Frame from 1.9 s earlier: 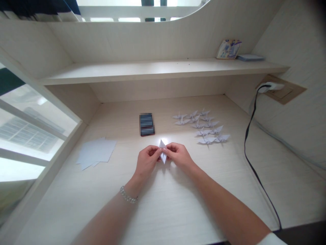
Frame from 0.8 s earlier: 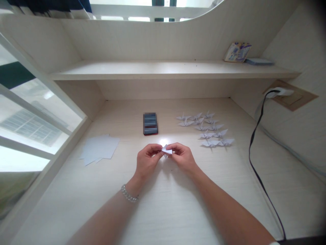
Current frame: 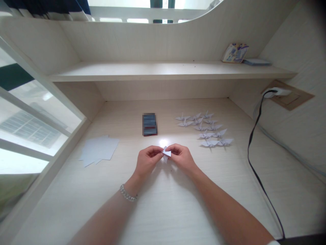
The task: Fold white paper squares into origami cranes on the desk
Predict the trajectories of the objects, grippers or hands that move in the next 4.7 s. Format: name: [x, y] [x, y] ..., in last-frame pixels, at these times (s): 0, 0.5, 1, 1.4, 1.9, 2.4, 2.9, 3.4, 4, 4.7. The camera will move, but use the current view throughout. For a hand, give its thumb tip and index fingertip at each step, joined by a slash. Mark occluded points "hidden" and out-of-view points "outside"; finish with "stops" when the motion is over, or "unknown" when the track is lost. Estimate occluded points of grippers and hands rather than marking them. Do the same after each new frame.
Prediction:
partly folded white origami paper: [167, 152] [163, 155] [165, 158] [165, 160] [165, 162] stops
left hand: [164, 154]/[163, 151] [164, 152]/[163, 153] [165, 154]/[165, 156] [167, 157]/[165, 160] [167, 157]/[165, 161] [168, 159]/[167, 161] [168, 160]/[166, 164] [168, 160]/[166, 163] [167, 161]/[165, 164] [168, 162]/[165, 167]

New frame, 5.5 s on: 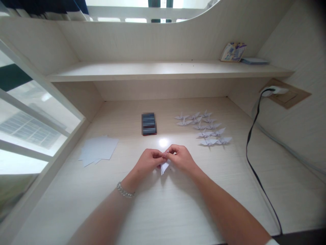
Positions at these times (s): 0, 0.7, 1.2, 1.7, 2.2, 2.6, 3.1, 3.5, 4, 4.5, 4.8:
partly folded white origami paper: [165, 165] [164, 153] [164, 153] [164, 152] [164, 152] [164, 151] stops
left hand: [167, 159]/[166, 162] [164, 152]/[163, 149] [164, 154]/[163, 150] [164, 154]/[162, 148] [166, 156]/[163, 148] [166, 157]/[165, 149] [165, 156]/[165, 149] [165, 159]/[164, 149] [165, 157]/[165, 151] [167, 158]/[167, 151] [166, 157]/[165, 149]
right hand: [164, 154]/[166, 156] [165, 152]/[166, 152] [165, 151]/[166, 151] [164, 150]/[165, 151] [165, 150]/[166, 151] [165, 149]/[166, 150] [167, 147]/[167, 148] stops

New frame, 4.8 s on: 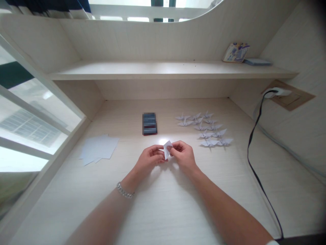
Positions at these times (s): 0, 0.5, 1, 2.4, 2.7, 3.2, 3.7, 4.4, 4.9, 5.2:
partly folded white origami paper: [167, 150] [165, 153] [165, 152] [165, 148] [166, 151] [166, 155] [167, 154] [166, 150] [164, 151] [162, 156]
left hand: [166, 157]/[166, 149] [164, 154]/[163, 148] [165, 156]/[164, 148] [164, 151]/[165, 152] [165, 153]/[167, 156] [165, 153]/[167, 157] [164, 153]/[165, 158] [162, 151]/[163, 156] [162, 151]/[163, 155] [163, 150]/[163, 154]
right hand: [168, 147]/[169, 148] [166, 151]/[166, 151] [166, 151]/[167, 151] [167, 151]/[168, 145] [166, 151]/[165, 153] [167, 152]/[166, 155] [168, 149]/[166, 152] [164, 153]/[166, 156] stops

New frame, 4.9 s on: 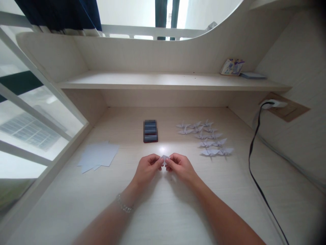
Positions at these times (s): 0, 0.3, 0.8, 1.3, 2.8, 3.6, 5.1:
left hand: [163, 160]/[164, 164] [164, 159]/[164, 163] [164, 162]/[166, 161] [163, 161]/[161, 152] [165, 162]/[164, 162] [162, 159]/[163, 159] [166, 161]/[166, 161]
right hand: [165, 161]/[167, 166] [166, 160]/[166, 164] [168, 159]/[168, 162] [168, 158]/[167, 159] stops

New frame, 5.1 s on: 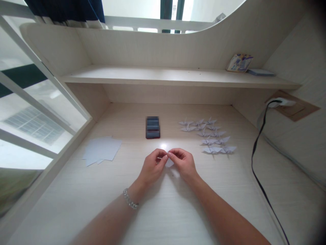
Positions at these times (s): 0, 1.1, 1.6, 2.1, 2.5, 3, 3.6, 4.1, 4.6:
partly folded white origami paper: [169, 161] [168, 161] [168, 163] [168, 165] [166, 168] [167, 161] [168, 166] [163, 159] [163, 161]
left hand: [168, 157]/[168, 157] [168, 157]/[166, 153] [167, 158]/[165, 155] [167, 159]/[167, 157] [167, 161]/[165, 159] [171, 164]/[168, 158] [171, 164]/[169, 164] [166, 157]/[166, 158] [165, 155]/[164, 156]
right hand: [169, 154]/[169, 154] [169, 156]/[171, 154] [168, 157]/[167, 157] [168, 160]/[166, 159] [167, 164]/[166, 163] [169, 158]/[168, 158] [169, 158]/[169, 160] [166, 159]/[167, 160] [165, 160]/[166, 162]

